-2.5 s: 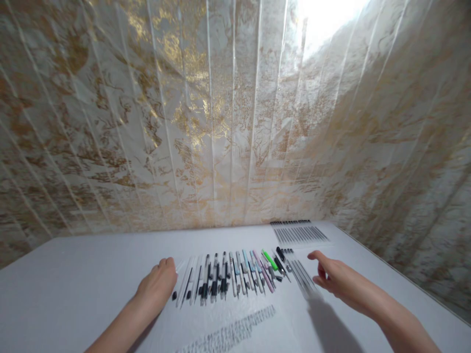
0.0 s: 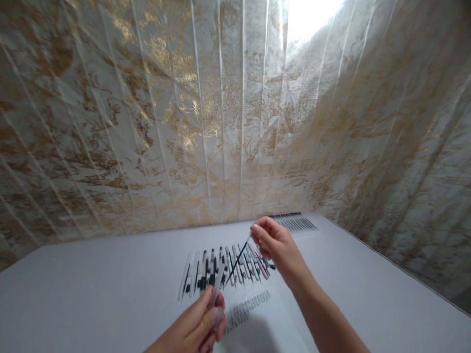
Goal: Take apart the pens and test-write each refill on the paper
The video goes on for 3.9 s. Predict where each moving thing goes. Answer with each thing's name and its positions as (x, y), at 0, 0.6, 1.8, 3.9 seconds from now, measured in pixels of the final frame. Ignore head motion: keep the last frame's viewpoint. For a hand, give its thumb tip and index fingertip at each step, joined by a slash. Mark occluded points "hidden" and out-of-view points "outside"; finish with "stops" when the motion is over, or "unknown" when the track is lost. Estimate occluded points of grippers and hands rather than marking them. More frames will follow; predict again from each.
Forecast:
clear pen barrel: (214, 297) (218, 301) (209, 284) (218, 297)
small black pen cap: hidden hidden (228, 255) (235, 279)
left hand: (221, 303)/(223, 314) (224, 311)/(225, 320) (208, 294)/(215, 301) (211, 307)/(219, 309)
right hand: (249, 228)/(254, 236) (241, 239)/(246, 245) (226, 262)/(224, 256) (229, 279)/(230, 281)

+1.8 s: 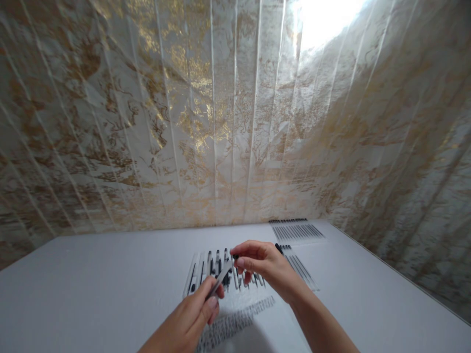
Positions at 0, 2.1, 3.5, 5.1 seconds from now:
clear pen barrel: (216, 284) (223, 298) (227, 304) (229, 302)
small black pen cap: (235, 257) (239, 279) hidden (244, 291)
left hand: (216, 294)/(222, 302) (217, 307)/(224, 310) (218, 313)/(228, 314) (218, 313)/(229, 311)
right hand: (235, 263)/(232, 258) (236, 281)/(237, 283) (239, 282)/(247, 304) (241, 279)/(252, 300)

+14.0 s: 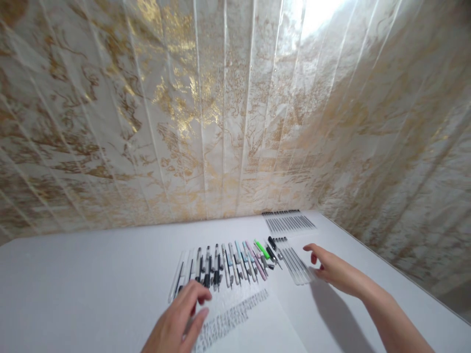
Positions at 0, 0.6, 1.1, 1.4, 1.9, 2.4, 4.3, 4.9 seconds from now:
clear pen barrel: (176, 277) (167, 269) (160, 263) (162, 271) (170, 282) (188, 288) hidden (223, 338)
black ink refill: (179, 277) (171, 272) (163, 267) (164, 276) (167, 285) hidden (242, 310) (240, 348)
small black pen cap: (180, 288) (180, 288) (180, 288) (180, 288) (180, 288) hidden hidden (238, 333)
right hand: (320, 271)/(303, 252) (317, 259)/(306, 248) (316, 259)/(303, 245) (310, 259)/(297, 247) (302, 267)/(285, 254) (248, 284)/(239, 276) (236, 265)/(247, 280) (226, 303)/(235, 313)

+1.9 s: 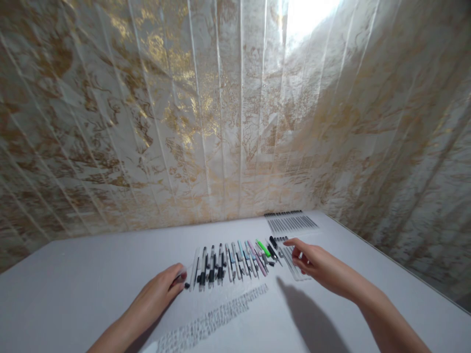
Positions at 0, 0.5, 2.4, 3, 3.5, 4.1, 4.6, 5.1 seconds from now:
clear pen barrel: (180, 277) (194, 279) hidden (223, 317) (227, 315) (231, 320) (228, 316) (214, 313)
black ink refill: (177, 279) hidden (239, 294) (238, 327) (239, 296) (242, 274) (227, 297) hidden
small black pen cap: (187, 285) hidden hidden (235, 312) (236, 315) (238, 318) (232, 302) (227, 287)
left hand: (183, 285)/(184, 286) (206, 282)/(205, 288) unknown
right hand: (297, 261)/(283, 250) (244, 272)/(237, 266) (232, 254)/(242, 267) (225, 287)/(232, 295) (237, 247)/(246, 260) (248, 234)/(253, 249) (228, 274)/(226, 275) (229, 291)/(227, 290)

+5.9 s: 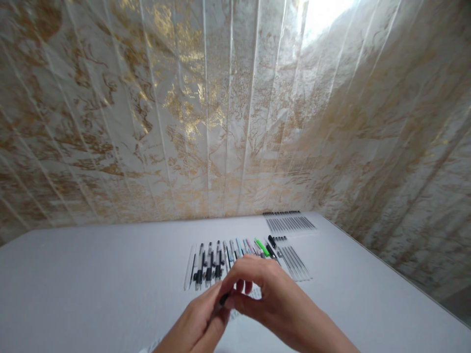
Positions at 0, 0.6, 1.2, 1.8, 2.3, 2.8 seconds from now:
clear pen barrel: (216, 308) (209, 319) (212, 316) (211, 316) (212, 315) hidden
small black pen cap: (224, 298) (217, 305) (212, 311) hidden hidden hidden
left hand: (237, 306)/(249, 284) (219, 318)/(223, 286) (217, 317)/(219, 286) (216, 319)/(218, 284) (215, 316)/(220, 287) (213, 292)/(218, 269)
right hand: (227, 302)/(220, 304) (209, 301)/(219, 321) (210, 304)/(214, 310) (212, 300)/(219, 313) (216, 304)/(217, 313) (219, 287)/(224, 303)

